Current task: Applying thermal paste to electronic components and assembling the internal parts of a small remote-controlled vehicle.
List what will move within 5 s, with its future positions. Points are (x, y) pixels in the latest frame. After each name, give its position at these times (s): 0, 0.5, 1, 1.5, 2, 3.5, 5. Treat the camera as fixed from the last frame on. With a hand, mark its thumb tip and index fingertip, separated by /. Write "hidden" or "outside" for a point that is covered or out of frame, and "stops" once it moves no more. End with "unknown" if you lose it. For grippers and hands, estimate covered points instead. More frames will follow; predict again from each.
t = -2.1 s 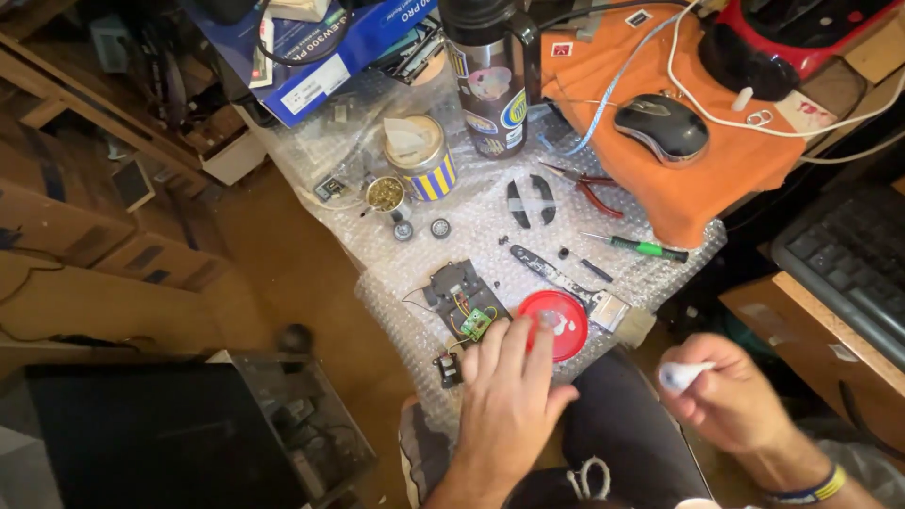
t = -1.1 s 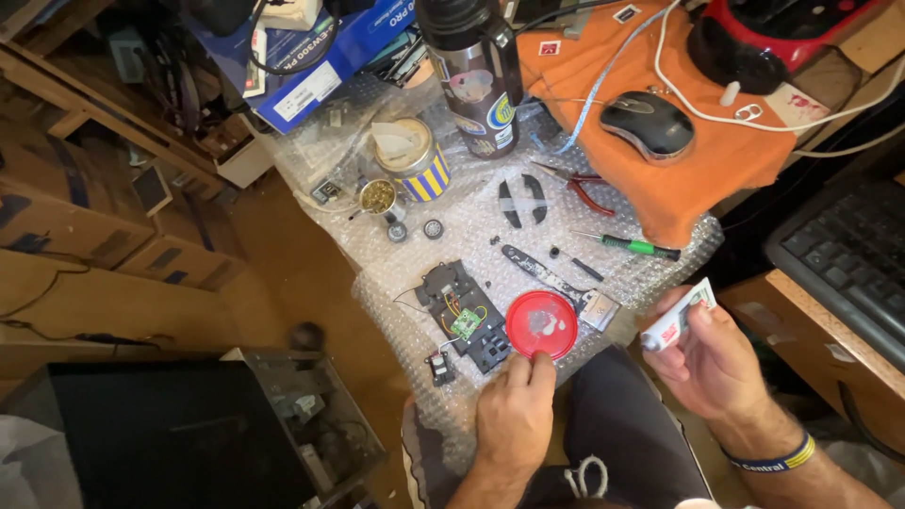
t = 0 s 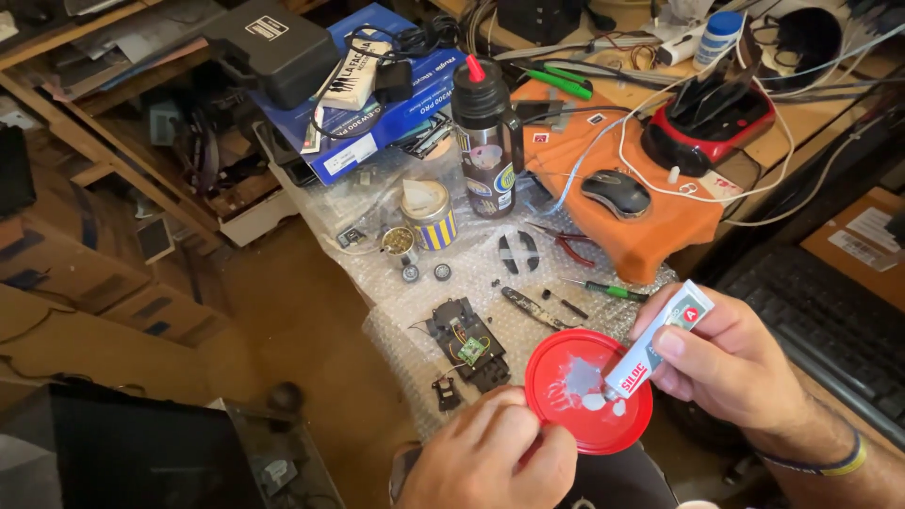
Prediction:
white adhesive tube: (659, 339) (659, 344) (660, 346) (663, 348) (666, 347) (688, 387) (660, 330)
red plastic lid: (588, 392) (581, 399) (579, 400) (579, 397) (578, 396) (555, 402) (542, 398)
left hand: (536, 421)/(547, 444) (525, 430)/(539, 451) (523, 428)/(536, 455) (527, 427)/(538, 449) (525, 425)/(538, 451) (506, 445)/(523, 457) (528, 434)/(537, 444)
right hand: (662, 337)/(637, 339) (662, 342)/(637, 343) (659, 344)/(638, 343) (661, 345)/(641, 345) (665, 344)/(644, 345) (703, 409)/(662, 365) (708, 313)/(643, 317)

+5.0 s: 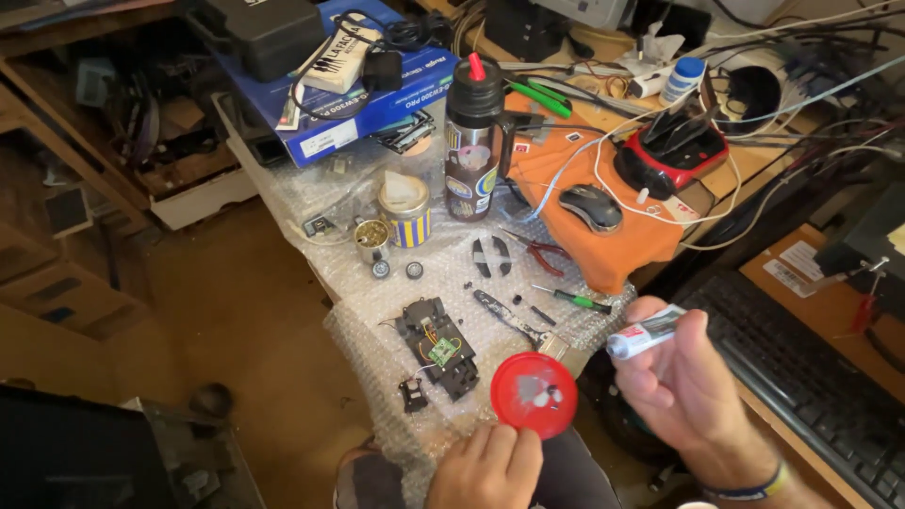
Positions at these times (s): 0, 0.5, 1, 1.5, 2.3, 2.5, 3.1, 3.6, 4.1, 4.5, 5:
white adhesive tube: (648, 332) (627, 355) (598, 390) (500, 412) (501, 418) (507, 419) (509, 419) (510, 423) (508, 422) (503, 404) (482, 361)
red plastic lid: (533, 394) (504, 366) (504, 349) stops
small black tube cap: (516, 300) (516, 300) (516, 300) (516, 300) (535, 388) (533, 396) (526, 409) (531, 413) (527, 412) (516, 386) (503, 352)
left hand: (516, 431)/(522, 441) (506, 409)/(509, 407) (552, 429)/(538, 397) (496, 419)/(517, 401) (517, 442)/(505, 396) (528, 443)/(510, 399) (529, 440)/(508, 388) (533, 446)/(513, 399) (533, 443)/(506, 405) (524, 425)/(496, 386) (507, 382)/(466, 365)
right hand: (694, 318)/(632, 319) (662, 352)/(626, 341) (627, 389)/(595, 381) (553, 406)/(524, 397) (543, 401)/(525, 381) (541, 406)/(525, 387) (541, 418)/(516, 403) (544, 442)/(527, 404) (535, 431)/(540, 397) (526, 412)/(534, 386) (513, 365)/(514, 347)

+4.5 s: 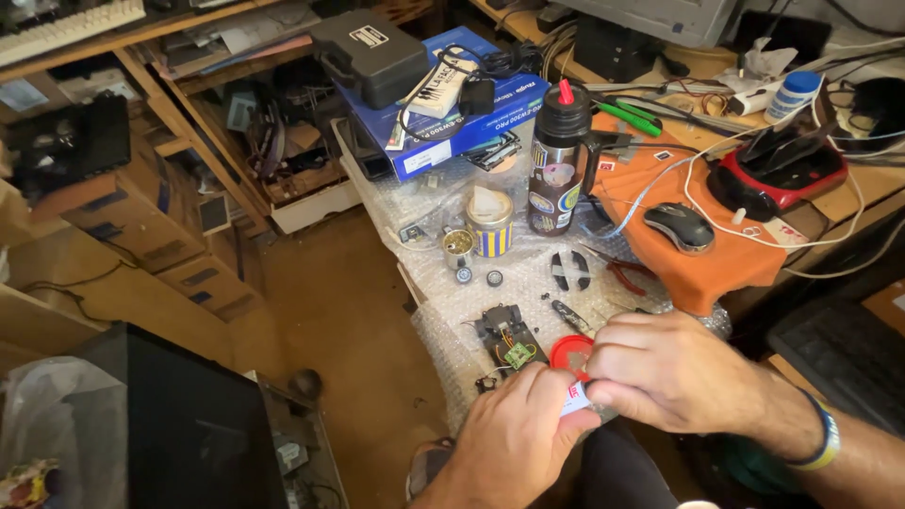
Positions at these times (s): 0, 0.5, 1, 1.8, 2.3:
white adhesive tube: (574, 397) (556, 355) (551, 324) (368, 122) (385, 123)
small black tube cap: (587, 377) (576, 347) hidden hidden hidden
left hand: (594, 419)/(568, 381) (578, 376)/(541, 358) (568, 343)/(538, 327) (377, 130)/(370, 126) (382, 116)/(378, 124)
right hand: (595, 399)/(605, 381) (585, 356)/(587, 345) (570, 317)/(570, 308) (680, 329)/(675, 324) (690, 349)/(685, 347)

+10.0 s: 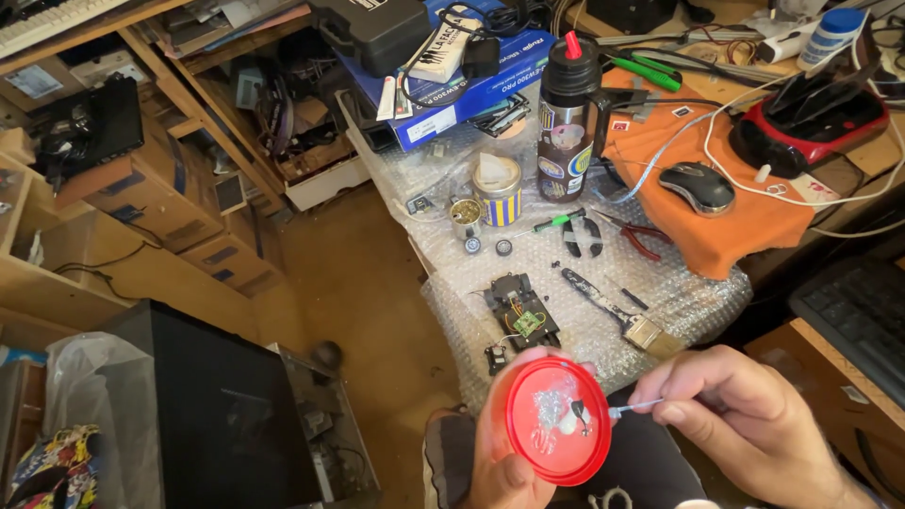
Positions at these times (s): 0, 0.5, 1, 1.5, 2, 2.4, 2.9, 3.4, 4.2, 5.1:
red plastic lid: (559, 420) (563, 416) (570, 419) (575, 422) (580, 415) (571, 410) (572, 409) (571, 407) (573, 399) (561, 354)
thin metal mixing tool: (635, 407) (625, 401) (611, 399) (607, 402) (605, 402) (604, 415) (609, 400) (602, 384) hidden hidden
left hand: (524, 472)/(538, 355) (537, 477)/(526, 352) (547, 488)/(537, 360) (553, 489)/(542, 359) (555, 477)/(552, 353) (539, 472)/(539, 348) (540, 466)/(542, 346) (541, 464)/(541, 344) (538, 452)/(544, 339) (523, 386)/(537, 291)
right hand: (667, 411)/(669, 401) (652, 406)/(652, 391) (645, 405)/(639, 388) (637, 404)/(627, 402) (636, 413)/(622, 402) (628, 419)/(622, 415) (635, 402)/(626, 397) (626, 390)/(619, 383) (615, 412)/(606, 407) (613, 352)/(606, 345)

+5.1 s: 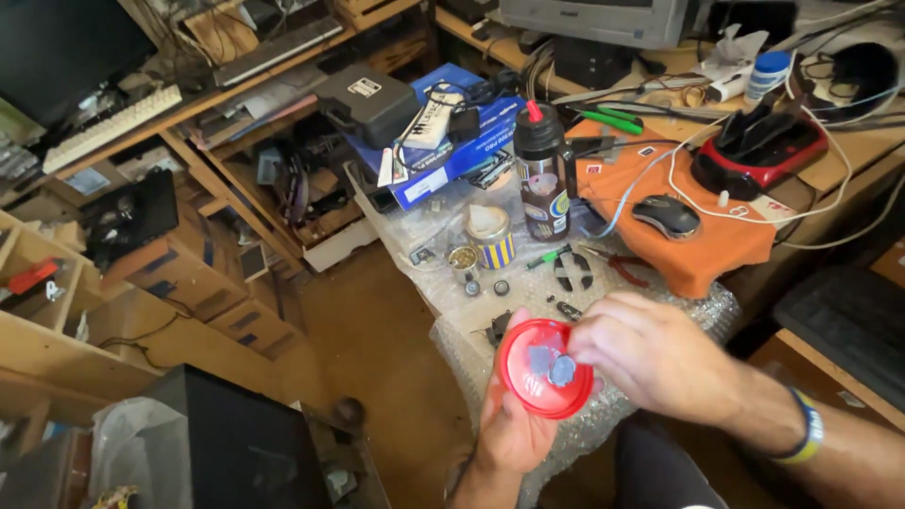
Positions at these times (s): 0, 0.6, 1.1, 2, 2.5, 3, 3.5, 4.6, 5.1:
red plastic lid: (546, 369) (547, 357) (554, 359) (549, 355) (548, 358) (548, 364) (554, 366) (556, 366) (565, 368)
left hand: (511, 399)/(522, 316) (512, 390)/(529, 302) (519, 390)/(534, 304) (511, 385)/(530, 303) (508, 386)/(527, 302) (506, 396)/(528, 307) (510, 394)/(534, 310) (519, 394)/(537, 311) (525, 399)/(544, 313)
right hand: (579, 358)/(576, 354) (589, 373)/(586, 370) (599, 351)/(595, 349) (599, 353)/(593, 348) (591, 344)/(588, 338) (596, 349)/(587, 345) (593, 368)/(586, 362) (592, 378)/(583, 371) (603, 381)/(593, 372)

